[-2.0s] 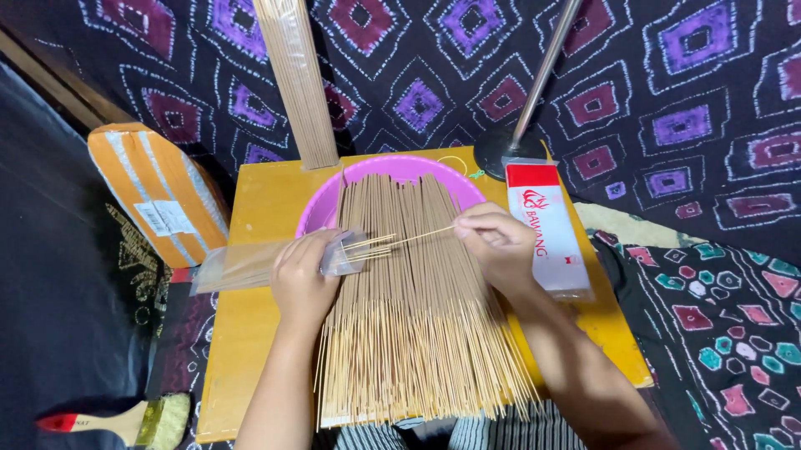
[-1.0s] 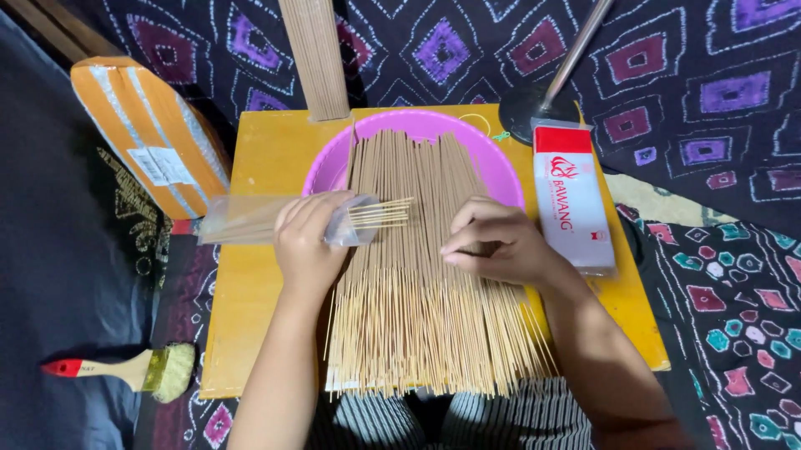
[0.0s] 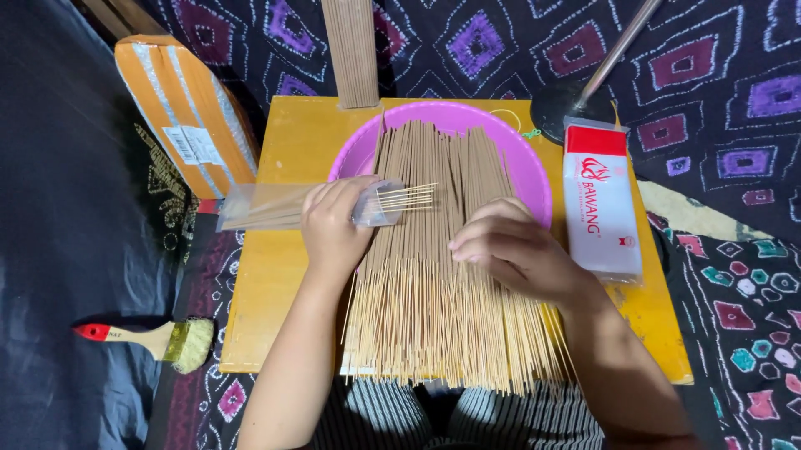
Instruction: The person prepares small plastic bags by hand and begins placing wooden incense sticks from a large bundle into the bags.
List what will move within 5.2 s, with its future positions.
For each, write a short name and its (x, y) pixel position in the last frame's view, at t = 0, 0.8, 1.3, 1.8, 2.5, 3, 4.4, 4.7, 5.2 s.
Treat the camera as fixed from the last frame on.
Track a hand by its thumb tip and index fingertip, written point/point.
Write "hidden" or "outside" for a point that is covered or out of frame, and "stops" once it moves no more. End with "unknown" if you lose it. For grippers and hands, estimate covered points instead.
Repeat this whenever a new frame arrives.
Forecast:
wooden incense stick: (466, 245) (521, 207) (605, 152) (507, 180) (342, 209) hidden hidden hidden hidden
wooden incense stick: hidden hidden hidden hidden hidden hidden (494, 232) (591, 159) (594, 159)
left hand: (370, 197)/(379, 185) (375, 197)/(378, 185) (382, 205)/(376, 184) (382, 208)/(376, 184) (376, 207)/(381, 192) (375, 204)/(381, 193) (375, 204)/(379, 189) (383, 207)/(375, 189) (381, 207)/(375, 189)
right hand: (469, 259)/(454, 262) (553, 208)/(557, 220) (704, 151)/(799, 149) (621, 158)/(659, 139) (461, 239)/(443, 200) (475, 244)/(462, 214) (506, 249)/(502, 248) (658, 178)/(768, 190) (721, 157)/(789, 147)

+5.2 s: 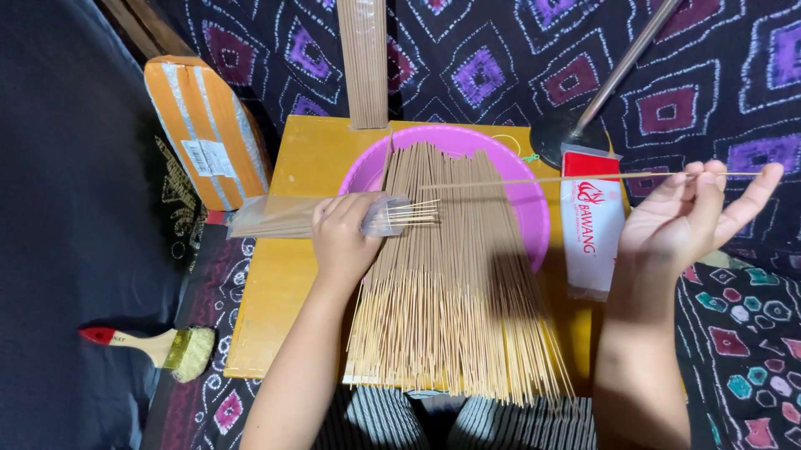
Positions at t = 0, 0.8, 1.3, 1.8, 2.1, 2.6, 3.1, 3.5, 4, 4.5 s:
clear plastic bag with incense sticks: (317, 217) (318, 217) (333, 219) (327, 215) (320, 216) stops
wooden incense stick: (593, 177) (426, 203) (368, 222) hidden hidden hidden hidden hidden hidden hidden
wooden incense stick: hidden hidden hidden hidden hidden (444, 270) (583, 176) (613, 163) (567, 183) (489, 194)
left hand: (389, 216)/(384, 199) (384, 215)/(388, 201) (401, 226)/(406, 217) (393, 219)/(396, 209) (384, 211)/(388, 201) stops
right hand: (712, 177)/(777, 170) (557, 189)/(564, 182) (470, 241)/(467, 233) (471, 259)/(476, 255) (458, 295)/(446, 298) (457, 287)/(451, 288) (629, 181)/(714, 183) (705, 171)/(797, 181) (673, 169)/(767, 164) (616, 181)/(647, 168)

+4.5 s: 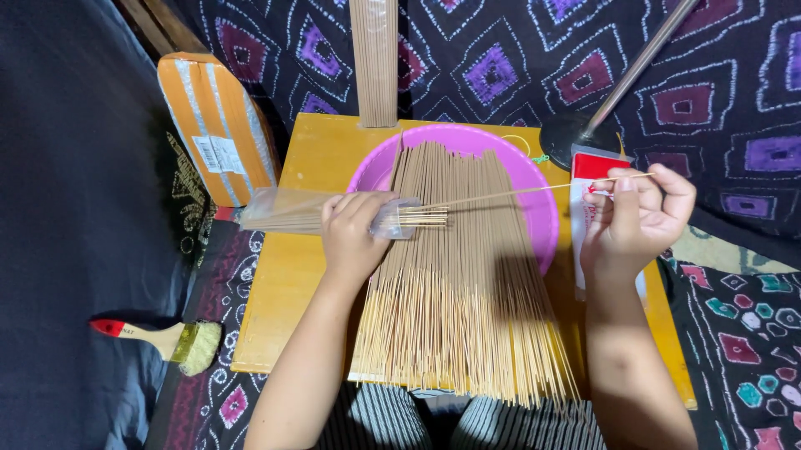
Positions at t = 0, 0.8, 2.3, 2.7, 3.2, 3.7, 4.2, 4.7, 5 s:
clear plastic bag with incense sticks: (328, 214) (340, 216) (331, 214) (330, 212) (329, 213) (330, 215) (333, 217) (347, 216) (333, 214)
wooden incense stick: (498, 195) (371, 222) hidden hidden hidden hidden hidden hidden hidden
wooden incense stick: hidden hidden (480, 266) (630, 183) (609, 194) (527, 202) (400, 218) (376, 221) hidden
left hand: (398, 217)/(395, 197) (409, 223)/(413, 213) (396, 214)/(403, 202) (401, 215)/(397, 199) (400, 217)/(397, 199) (401, 216)/(399, 199) (402, 218)/(406, 206) (415, 227)/(419, 216) (395, 214)/(403, 203)
right hand: (627, 185)/(659, 172) (474, 241)/(470, 239) (494, 272)/(483, 277) (673, 192)/(786, 196) (690, 188)/outside (579, 200)/(680, 180) (506, 219)/(513, 211) (475, 242)/(471, 238) (495, 257)/(491, 251)

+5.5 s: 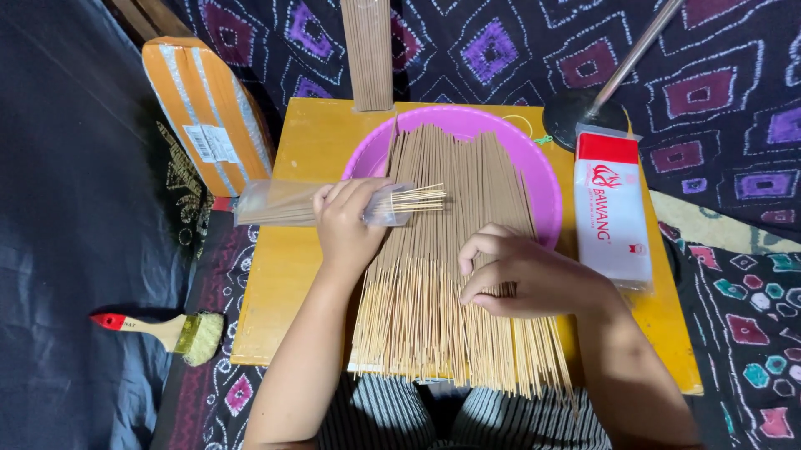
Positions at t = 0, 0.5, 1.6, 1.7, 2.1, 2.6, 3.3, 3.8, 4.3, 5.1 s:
clear plastic bag with incense sticks: (322, 204) (321, 205) (321, 206) (320, 206) (322, 207) (340, 205) (336, 204) (336, 204) (335, 204) (326, 209)
wooden incense stick: hidden (481, 250) (613, 182) (596, 183) (460, 187) (374, 211) hidden hidden hidden hidden
left hand: (384, 201)/(394, 187) (384, 201)/(393, 187) (395, 204)/(390, 184) (396, 204)/(390, 184) (394, 205)/(392, 186) (402, 217)/(411, 204) (397, 213)/(408, 201) (396, 210)/(409, 198) (397, 211)/(408, 196) (404, 207)/(395, 189)
right hand: (480, 299)/(472, 302) (490, 262)/(487, 266) (709, 181)/outside (684, 186)/outside (596, 181)/(612, 171) (474, 233)/(474, 226) (476, 284)/(470, 279) (476, 304)/(465, 305) (478, 295)/(472, 299) (717, 173)/outside

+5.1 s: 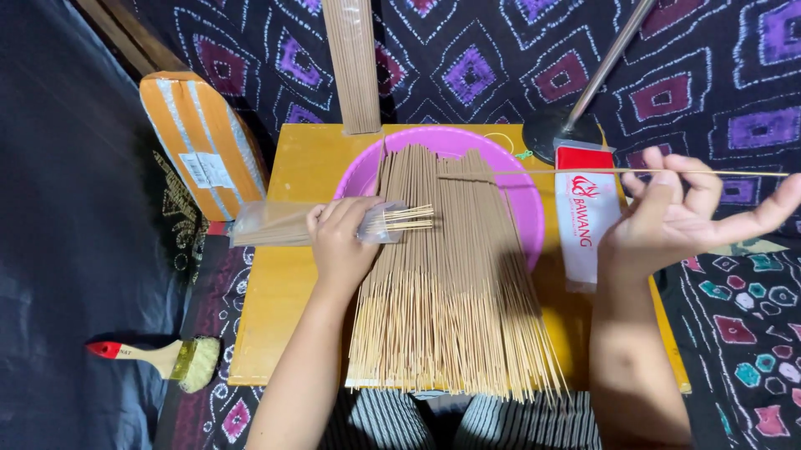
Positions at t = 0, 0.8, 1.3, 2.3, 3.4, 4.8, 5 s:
clear plastic bag with incense sticks: (315, 224) (313, 226) (313, 227) (315, 228) (330, 232) (331, 211) (332, 211)
wooden incense stick: (622, 171) (571, 183) (568, 183) (436, 203) hidden hidden hidden
left hand: (390, 219)/(381, 203) (388, 221)/(382, 205) (390, 223)/(383, 204) (387, 222)/(385, 208) (404, 233)/(406, 220) (350, 210)/(367, 196) (351, 210)/(366, 196)
right hand: (677, 175)/(797, 194) (673, 174)/(765, 168) (672, 172)/(758, 166) (571, 183)/(583, 175) (423, 236)/(413, 234) (493, 306)/(491, 316) (508, 292)/(500, 297)

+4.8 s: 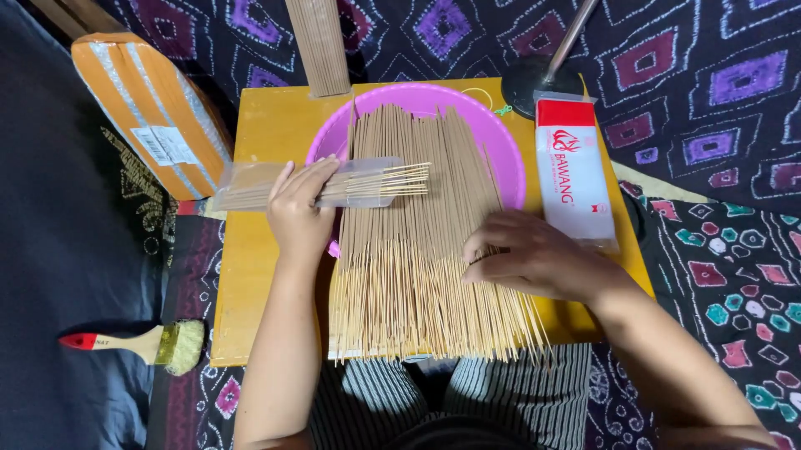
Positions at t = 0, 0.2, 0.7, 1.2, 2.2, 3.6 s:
wooden incense stick: (463, 245) (478, 242) (611, 97) (572, 124) (452, 156) (333, 178)
right hand: (476, 272)/(474, 282) (491, 257)/(483, 262) (700, 93)/(717, 79) (687, 111)/(769, 100) (602, 131)/(615, 115) (530, 252)/(523, 252)

